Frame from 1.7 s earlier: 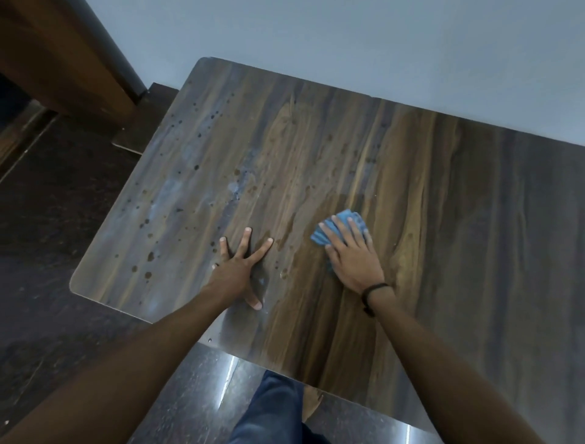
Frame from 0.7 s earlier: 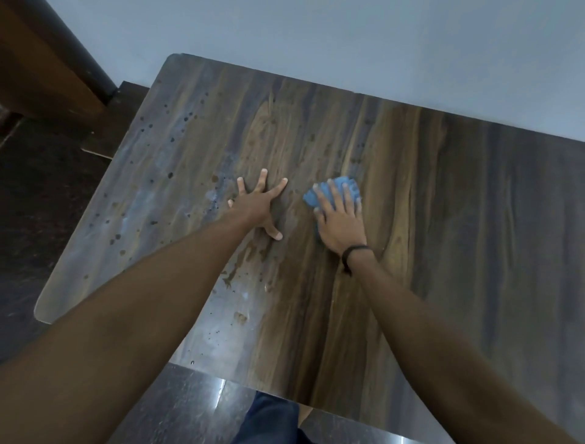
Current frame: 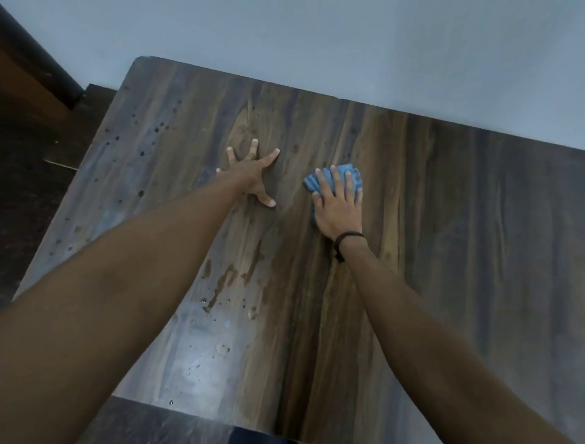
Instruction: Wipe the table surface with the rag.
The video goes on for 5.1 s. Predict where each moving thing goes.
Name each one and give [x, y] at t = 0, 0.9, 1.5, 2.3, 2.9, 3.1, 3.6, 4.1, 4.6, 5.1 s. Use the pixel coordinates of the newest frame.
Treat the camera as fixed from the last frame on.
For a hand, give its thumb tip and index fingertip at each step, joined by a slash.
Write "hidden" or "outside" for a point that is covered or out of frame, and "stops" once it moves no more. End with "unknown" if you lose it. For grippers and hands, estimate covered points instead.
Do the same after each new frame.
blue striped rag: [334, 183] [345, 163] [356, 123] [361, 111] [350, 123] [335, 109] [317, 117] [321, 123] [327, 118] [311, 137]
left hand: [274, 212]/[276, 152] [285, 169]/[287, 115] [281, 170]/[287, 115] [282, 169]/[287, 115] [282, 168]/[287, 113] [282, 167]/[286, 112] [260, 158]/[264, 105] stops
right hand: [317, 194]/[320, 172] [336, 178]/[332, 157] [340, 131]/[343, 112] [343, 121]/[347, 101] [336, 133]/[338, 114] [318, 117]/[322, 98] [305, 128]/[307, 108] [310, 131]/[313, 112] [312, 126]/[318, 107] [294, 147]/[302, 127]

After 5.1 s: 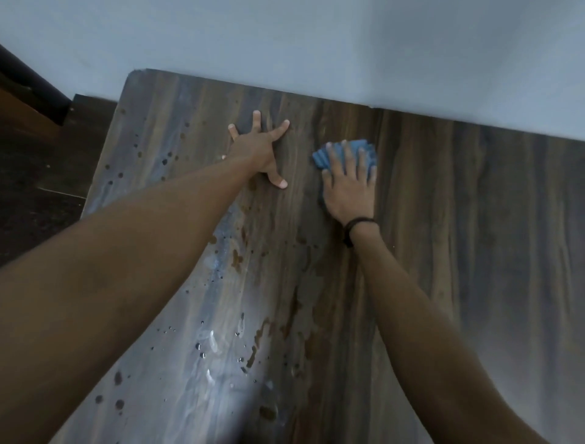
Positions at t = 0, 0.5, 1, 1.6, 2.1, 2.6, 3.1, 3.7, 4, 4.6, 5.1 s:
blue striped rag: [346, 159] [341, 213] [347, 171] [329, 218] [338, 235] [346, 230] [321, 273] [337, 283] [339, 308] [312, 371] [333, 365]
left hand: [285, 190]/[286, 123] [272, 200]/[273, 135] [261, 216]/[272, 144] [261, 215]/[271, 144] [266, 249]/[278, 175] [268, 278]/[276, 202] [265, 298]/[274, 216] [247, 338]/[262, 253] [247, 336]/[261, 252] [237, 381]/[251, 292] [236, 382]/[252, 293]
right hand: [326, 172]/[333, 147] [324, 230]/[329, 202] [331, 181]/[337, 157] [311, 233]/[318, 205] [322, 249]/[328, 222] [323, 240]/[334, 214] [305, 292]/[310, 261] [314, 296]/[324, 267] [320, 322]/[330, 291] [297, 395]/[300, 360] [313, 382]/[320, 349]

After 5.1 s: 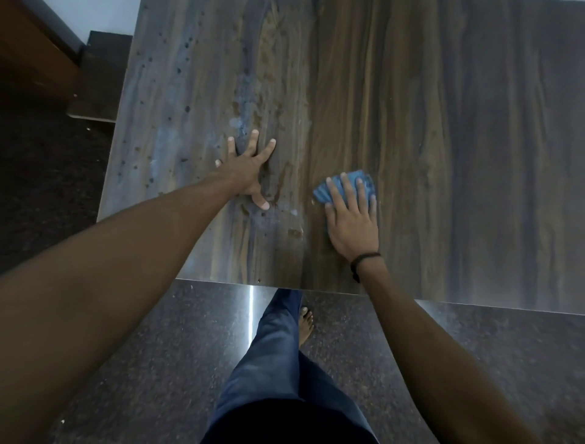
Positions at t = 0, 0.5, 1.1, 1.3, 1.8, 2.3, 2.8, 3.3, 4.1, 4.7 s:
blue striped rag: [346, 190] [332, 204] [324, 251] [310, 233] [287, 260] [303, 244] [291, 214] [277, 220] [280, 202] [297, 144]
left hand: [266, 212]/[273, 143] [267, 214]/[272, 144] [245, 238]/[249, 167] [245, 238]/[249, 167] [245, 238]/[249, 166] [236, 219]/[231, 150] [229, 216]/[227, 150] [228, 217]/[226, 150] [230, 184]/[226, 114] [232, 168]/[229, 103]
right hand: [330, 206]/[333, 181] [313, 219]/[319, 193] [315, 272]/[310, 245] [296, 252]/[296, 225] [280, 282]/[274, 256] [297, 264]/[288, 239] [281, 234]/[276, 209] [270, 241]/[262, 216] [272, 224]/[266, 198] [282, 160]/[284, 137]

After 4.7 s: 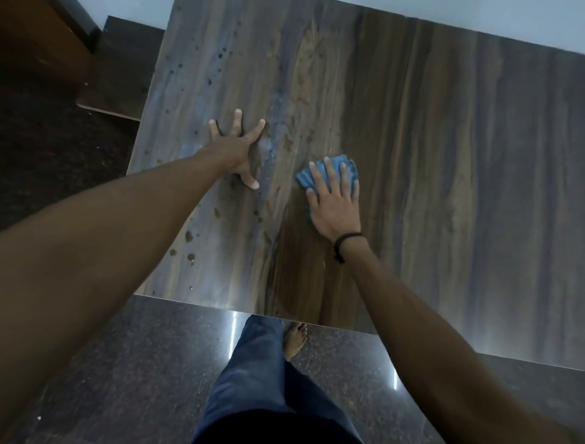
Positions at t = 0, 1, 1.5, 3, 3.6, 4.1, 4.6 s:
blue striped rag: [328, 176] [330, 149] [334, 110] [342, 65] [332, 66] [353, 41] [352, 29]
left hand: [258, 192]/[261, 124] [260, 156]/[264, 91] [260, 157]/[266, 89] [271, 91]/[277, 27] [273, 75]/[269, 15] stops
right hand: [311, 190]/[314, 166] [318, 164]/[318, 142] [315, 122]/[320, 101] [323, 77]/[330, 56] [322, 80]/[323, 59] [339, 52]/[343, 31] [333, 39]/[339, 19]

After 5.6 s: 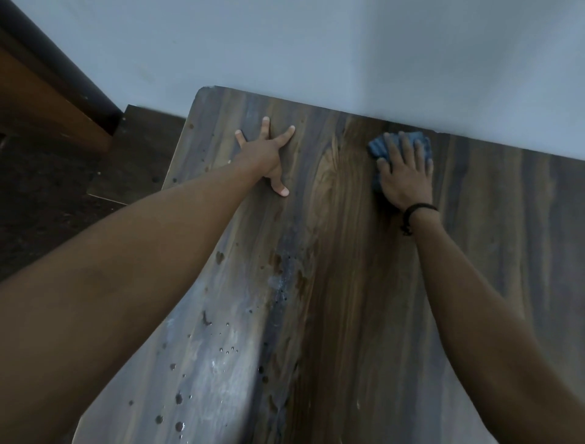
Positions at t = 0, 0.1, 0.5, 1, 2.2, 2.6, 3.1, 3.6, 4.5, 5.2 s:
blue striped rag: [399, 150] [410, 143] [369, 138] [343, 130] [338, 146] [328, 135] [332, 167] [339, 175] [297, 235] [301, 248]
left hand: [285, 198]/[290, 129] [285, 197]/[290, 130] [285, 197]/[290, 131] [284, 198]/[290, 130] [283, 197]/[285, 129] [261, 193]/[267, 127] [262, 193]/[268, 127] [262, 194]/[266, 131] [246, 258]/[250, 186] [241, 271]/[246, 196]
right hand: [382, 161]/[388, 137] [391, 150]/[401, 129] [352, 146]/[358, 124] [325, 142]/[329, 119] [322, 158]/[324, 134] [314, 148]/[316, 124] [318, 181]/[320, 156] [322, 187]/[328, 162] [284, 254]/[283, 225] [281, 266]/[288, 236]

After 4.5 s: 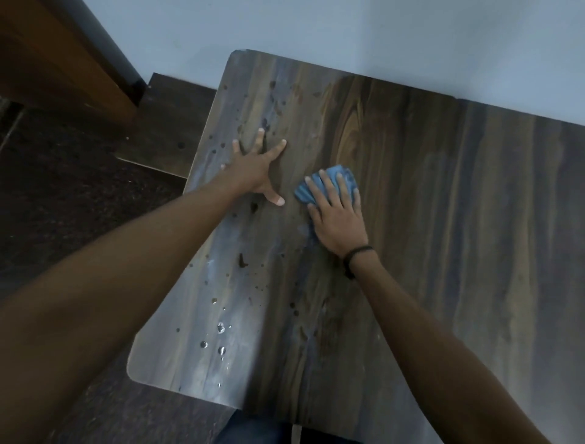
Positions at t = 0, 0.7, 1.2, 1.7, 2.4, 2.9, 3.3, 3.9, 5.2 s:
blue striped rag: [326, 188] [330, 199] [331, 243] [339, 249] [332, 292] [300, 324] [299, 351] [324, 373] [252, 343]
left hand: [279, 208]/[282, 143] [274, 219]/[279, 152] [261, 263]/[271, 192] [241, 307]/[255, 230] [240, 304]/[253, 228] [239, 306]/[252, 229] [239, 308]/[252, 230] [220, 319]/[233, 239] [221, 312]/[234, 236]
right hand: [314, 204]/[313, 178] [312, 215]/[317, 189] [317, 259]/[320, 231] [317, 262]/[327, 235] [315, 307]/[322, 278] [283, 343]/[288, 312] [281, 370]/[285, 339] [306, 388]/[314, 356] [241, 368]/[235, 337]

